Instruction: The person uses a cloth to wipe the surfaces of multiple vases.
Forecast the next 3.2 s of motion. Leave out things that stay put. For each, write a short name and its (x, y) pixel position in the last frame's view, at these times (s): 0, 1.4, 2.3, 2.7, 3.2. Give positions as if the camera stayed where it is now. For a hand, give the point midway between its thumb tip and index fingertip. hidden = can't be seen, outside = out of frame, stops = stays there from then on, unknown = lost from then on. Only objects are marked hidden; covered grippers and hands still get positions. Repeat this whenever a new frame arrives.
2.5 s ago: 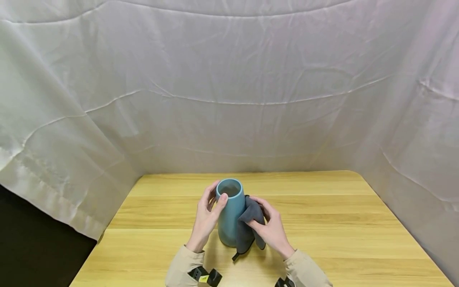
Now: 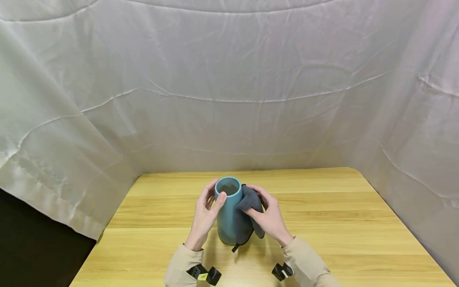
dark gray cloth: (248, 212) (250, 221) (249, 220) (249, 221) (248, 213)
right hand: (246, 197) (247, 206) (247, 206) (246, 206) (245, 197)

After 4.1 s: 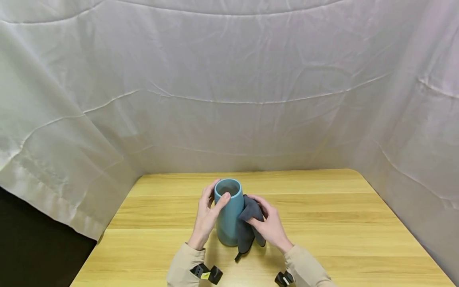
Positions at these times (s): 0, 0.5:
dark gray cloth: (249, 222) (249, 211)
right hand: (246, 205) (245, 195)

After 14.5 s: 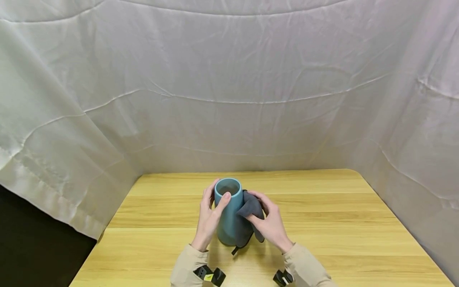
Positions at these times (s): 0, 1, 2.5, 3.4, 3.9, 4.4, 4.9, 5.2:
dark gray cloth: (248, 217) (248, 217) (250, 224) (263, 221) (278, 214) (294, 211) (303, 213) (301, 220)
right hand: (246, 203) (246, 203) (249, 210) (266, 206) (282, 201) (295, 196) (301, 198) (296, 202)

